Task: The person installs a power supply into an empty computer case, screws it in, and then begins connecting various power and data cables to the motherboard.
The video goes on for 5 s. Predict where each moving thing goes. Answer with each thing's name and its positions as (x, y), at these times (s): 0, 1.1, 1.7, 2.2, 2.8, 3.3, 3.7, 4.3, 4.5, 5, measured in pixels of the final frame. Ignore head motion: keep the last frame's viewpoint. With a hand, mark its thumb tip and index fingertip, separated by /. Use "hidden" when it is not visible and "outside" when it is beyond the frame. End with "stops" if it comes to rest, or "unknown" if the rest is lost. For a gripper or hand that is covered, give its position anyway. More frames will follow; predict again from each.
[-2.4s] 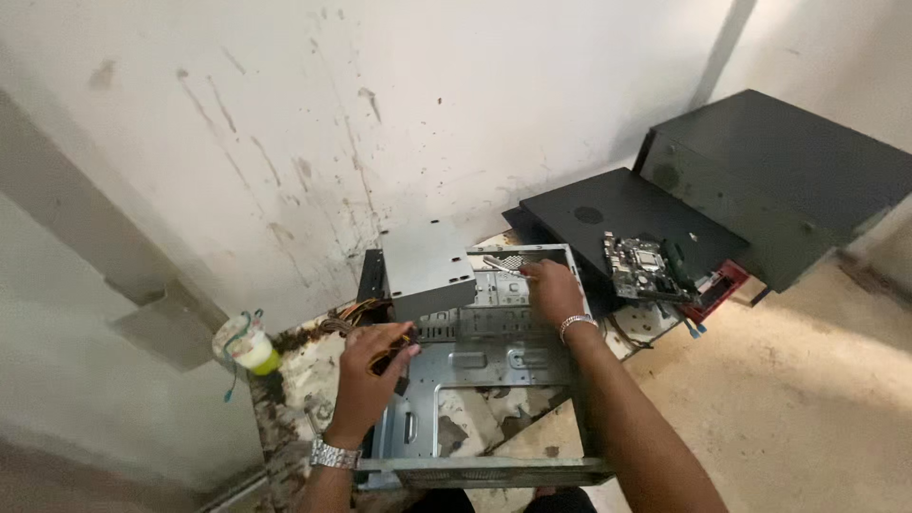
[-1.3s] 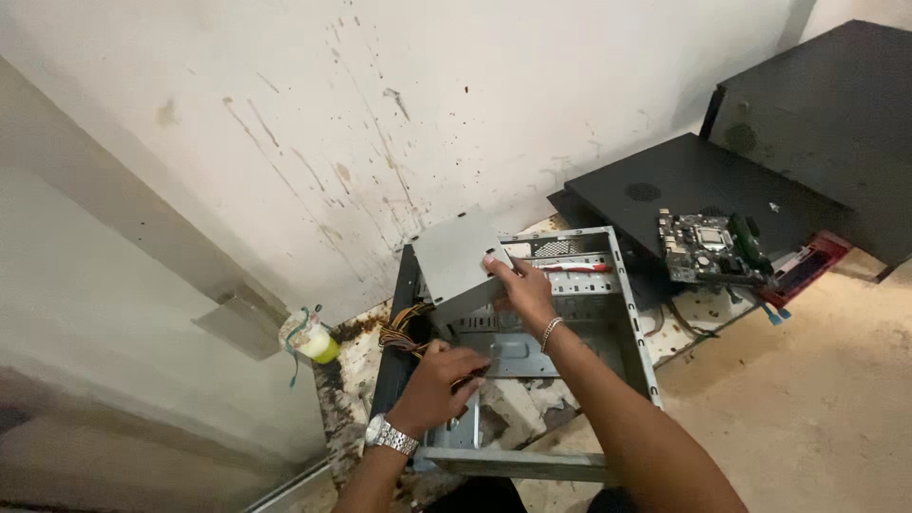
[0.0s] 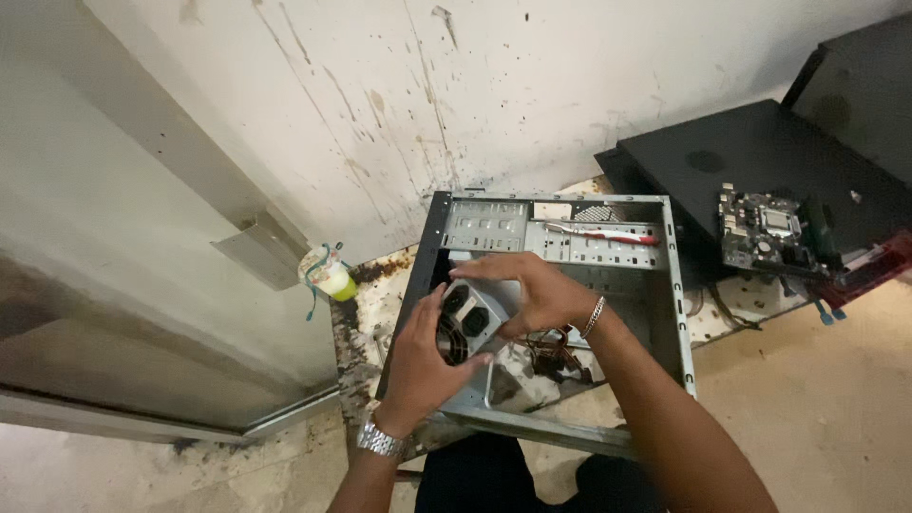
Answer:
gray power supply with cables: (475, 313) (468, 316) (428, 329) (413, 321) (423, 336) (438, 332) (440, 306) (418, 339) (423, 345) (431, 329)
open metal computer case: (549, 313) (549, 313) (541, 296) (533, 294) (532, 298) (542, 306) (539, 306) (542, 307) stops
left hand: (490, 355)/(446, 282) (457, 347)/(439, 311) (403, 355)/(405, 358) (386, 349)/(379, 330) (409, 426)/(403, 427) (479, 419)/(464, 392) (477, 423)/(436, 365) (472, 470)/(441, 425) (423, 456)/(395, 432) (429, 417)/(417, 350)
right hand: (497, 341)/(452, 272) (491, 342)/(471, 270) (460, 348)/(428, 299) (464, 357)/(433, 283) (464, 280)/(478, 288) (455, 297)/(461, 298) (459, 273)/(478, 272) (434, 296)/(456, 319) (432, 298)/(452, 317) (511, 412)/(509, 370)

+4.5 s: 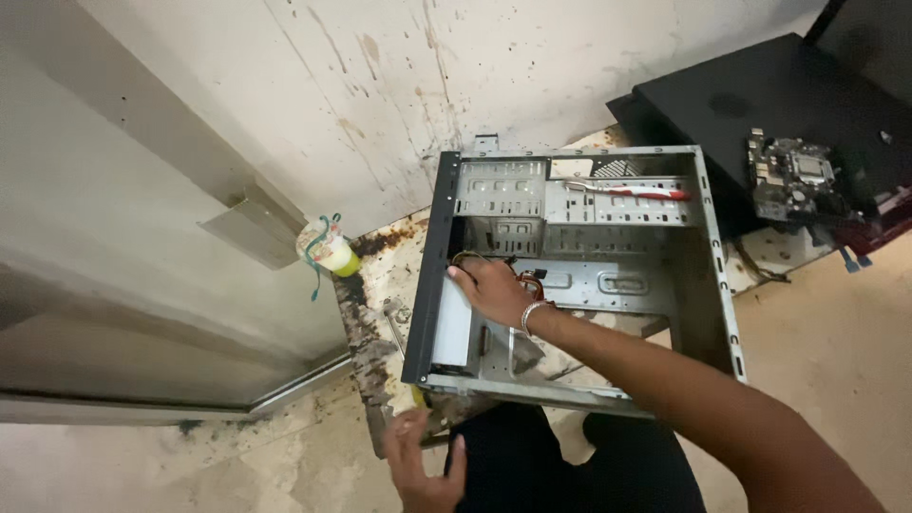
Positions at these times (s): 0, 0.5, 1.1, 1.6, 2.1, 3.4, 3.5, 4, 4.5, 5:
gray power supply with cables: (456, 325) (477, 311) (477, 311) (477, 311) (477, 311) (477, 311) (477, 311) (477, 311) (477, 311) (557, 310)
open metal computer case: (573, 274) (579, 279) (568, 260) (573, 253) (581, 254) (570, 225) (575, 221) stops
yellow-handled screwdriver: (408, 370) (408, 370) (408, 370) (408, 370) (408, 370) (489, 395) (493, 391) (541, 403) (640, 415) (654, 407)
left hand: (458, 435)/(428, 414) (466, 398)/(449, 330) (487, 381)/(472, 358) (494, 373)/(481, 353) (416, 356)/(404, 373) (481, 394)/(491, 389) (491, 388)/(500, 383) (538, 432)/(543, 416) (518, 374)/(535, 267) (524, 359)/(535, 272)
right hand: (452, 270)/(474, 289) (553, 387)/(548, 343) (626, 340)/(644, 363) (641, 331)/(662, 364) (603, 424)/(598, 429) (651, 306)/(683, 307) (661, 295)/(692, 295) (531, 479)/(540, 419) (594, 463)/(605, 422) (603, 445)/(617, 415)

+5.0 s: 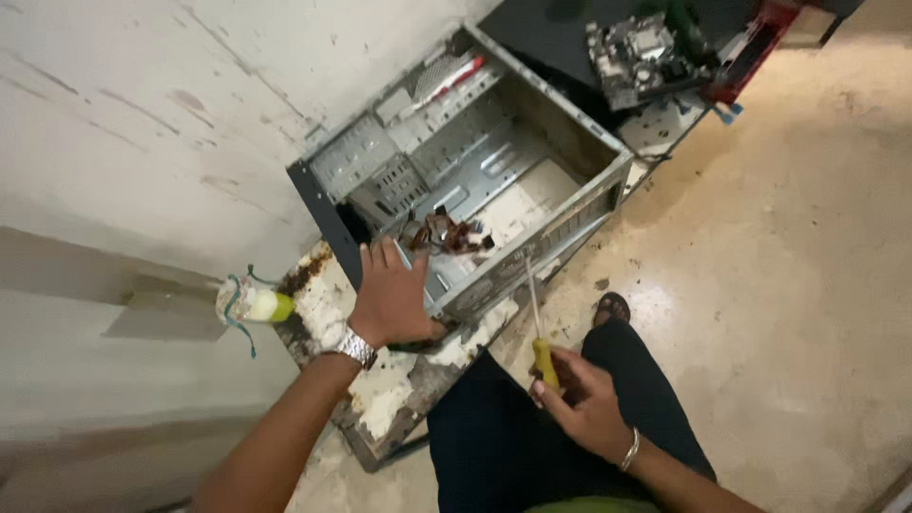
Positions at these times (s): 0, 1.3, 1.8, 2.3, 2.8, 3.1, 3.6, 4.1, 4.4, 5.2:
gray power supply with cables: (425, 285) (427, 275) (417, 272) (423, 277) (421, 277) (423, 279) (425, 282) (422, 271) (420, 262) (418, 221)
yellow-handled screwdriver: (540, 338) (536, 350) (478, 338) (481, 348) (479, 361) (476, 365) (479, 372) (471, 357) (470, 354) (523, 372)
left hand: (447, 334)/(429, 249) (458, 322)/(438, 245) (440, 235)/(413, 239) (435, 215)/(416, 235) (427, 218)/(424, 231) (423, 215)/(425, 228) (430, 209)/(422, 234) (470, 253)/(416, 217) (455, 297)/(421, 235) (426, 237)/(407, 165)
right hand: (536, 385)/(542, 352) (537, 376)/(533, 353) (458, 351)/(454, 322) (452, 356)/(445, 336) (457, 356)/(458, 320) (452, 362)/(442, 344) (459, 372)/(448, 347) (457, 361)/(445, 340) (457, 360)/(445, 344) (490, 355)/(478, 357)

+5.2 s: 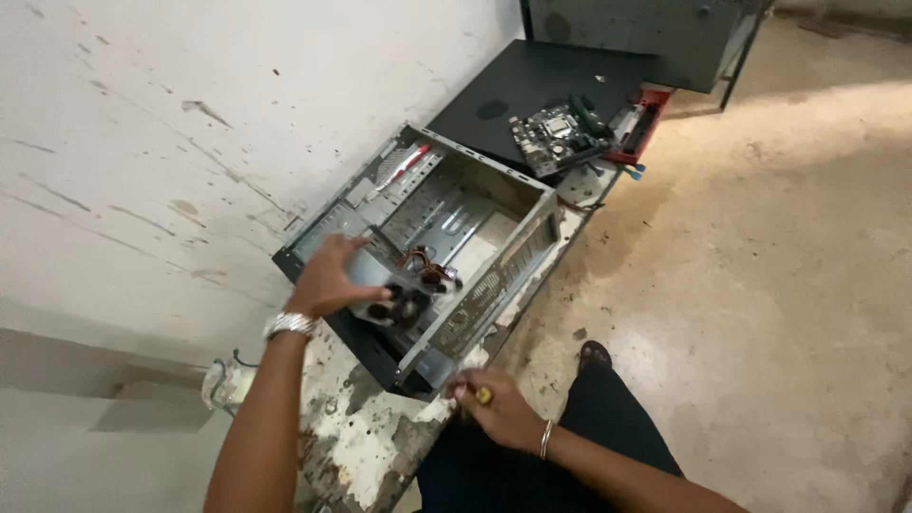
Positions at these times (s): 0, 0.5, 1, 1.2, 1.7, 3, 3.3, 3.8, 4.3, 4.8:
gray power supply with cables: (385, 282) (385, 269) (381, 269) (374, 287) (391, 298) (403, 331) (405, 332) (397, 328) (400, 315) (392, 305)
yellow-handled screwdriver: (476, 390) (417, 196) (397, 248) (376, 268) (385, 278) (414, 258) (408, 263) stops
left hand: (392, 294)/(373, 238) (366, 309)/(316, 280) (395, 336)/(321, 270) (384, 321)/(309, 260) (387, 324)/(357, 276) (419, 302)/(403, 290) (433, 312)/(398, 297) (414, 287)/(386, 276) (432, 325)/(402, 289) (417, 318)/(405, 282)
right hand: (455, 390)/(446, 393) (390, 213)/(415, 219) (359, 290)/(372, 239) (353, 306)/(366, 257) (368, 318)/(393, 277) (407, 256)/(413, 268) (402, 267)/(404, 265) stops

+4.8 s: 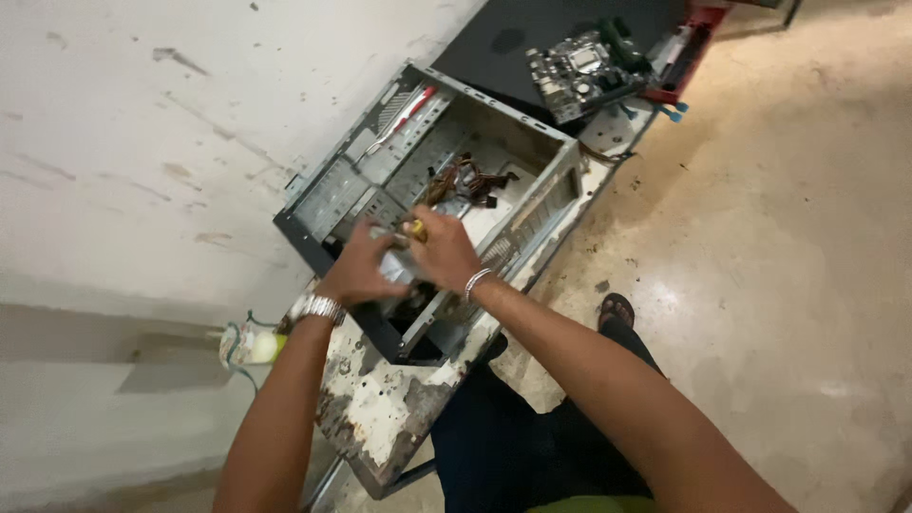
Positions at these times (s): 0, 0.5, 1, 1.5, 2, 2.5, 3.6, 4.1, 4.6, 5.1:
gray power supply with cables: (398, 271) (401, 299) (407, 302) (415, 308) (416, 314) (411, 316) (401, 300) stops
yellow-handled screwdriver: (408, 225) (409, 224) (411, 225) (409, 224) (406, 228) (420, 231) (532, 361) (488, 414) (510, 413) (504, 394)
left hand: (423, 288)/(409, 248) (418, 323)/(402, 280) (424, 323)/(408, 287) (416, 273)/(409, 263) (416, 274)/(407, 263) (408, 261)/(397, 278) (346, 397)/(344, 387) (362, 392)/(369, 395) (360, 384)/(350, 380) (423, 393)/(424, 393)
right hand: (402, 233)/(410, 233) (408, 230)/(410, 228) (410, 232)/(412, 231) (411, 230)/(413, 230) (411, 235)/(411, 237) (409, 229)/(408, 227) (509, 353)/(505, 355) (494, 420)/(485, 411) (512, 422)/(504, 416) (522, 414)/(498, 386)

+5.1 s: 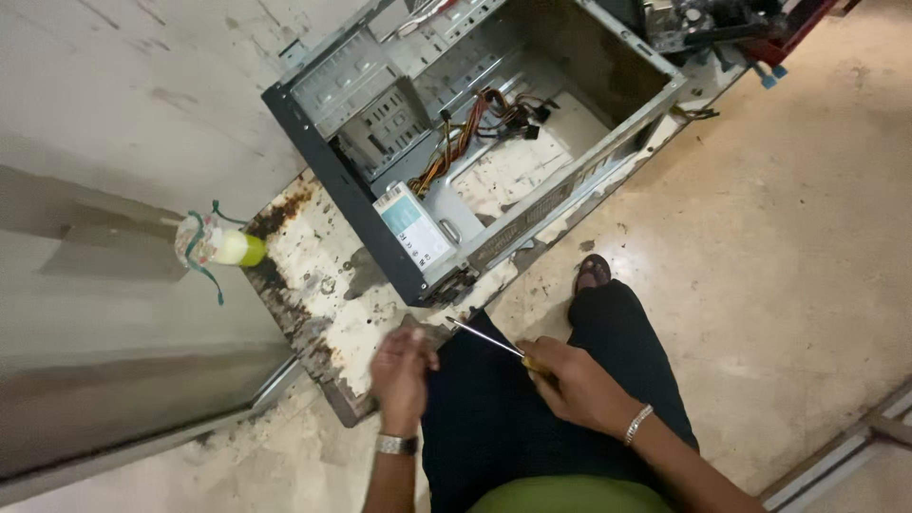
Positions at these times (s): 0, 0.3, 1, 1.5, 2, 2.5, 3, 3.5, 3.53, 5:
yellow-handled screwdriver: (517, 353) (529, 366) (553, 357) (552, 355) (551, 356) (552, 348) (545, 338) (536, 332) stops
left hand: (421, 334)/(421, 334) (455, 333)/(459, 325) (475, 319)/(472, 306) (475, 320)/(472, 308) (479, 324)/(473, 310) (495, 299)/(489, 290) (493, 287)/(495, 282) (493, 288)/(501, 289) (495, 295)/(496, 295) (440, 291)/(430, 194)
right hand: (533, 377)/(512, 343) (538, 390)/(528, 351) (560, 378)/(556, 351) (559, 379)/(558, 352) (559, 376)/(556, 358) (558, 372)/(559, 346) (549, 357)/(548, 338) (541, 349)/(539, 332) (542, 349)/(539, 332) (543, 335)/(540, 362)

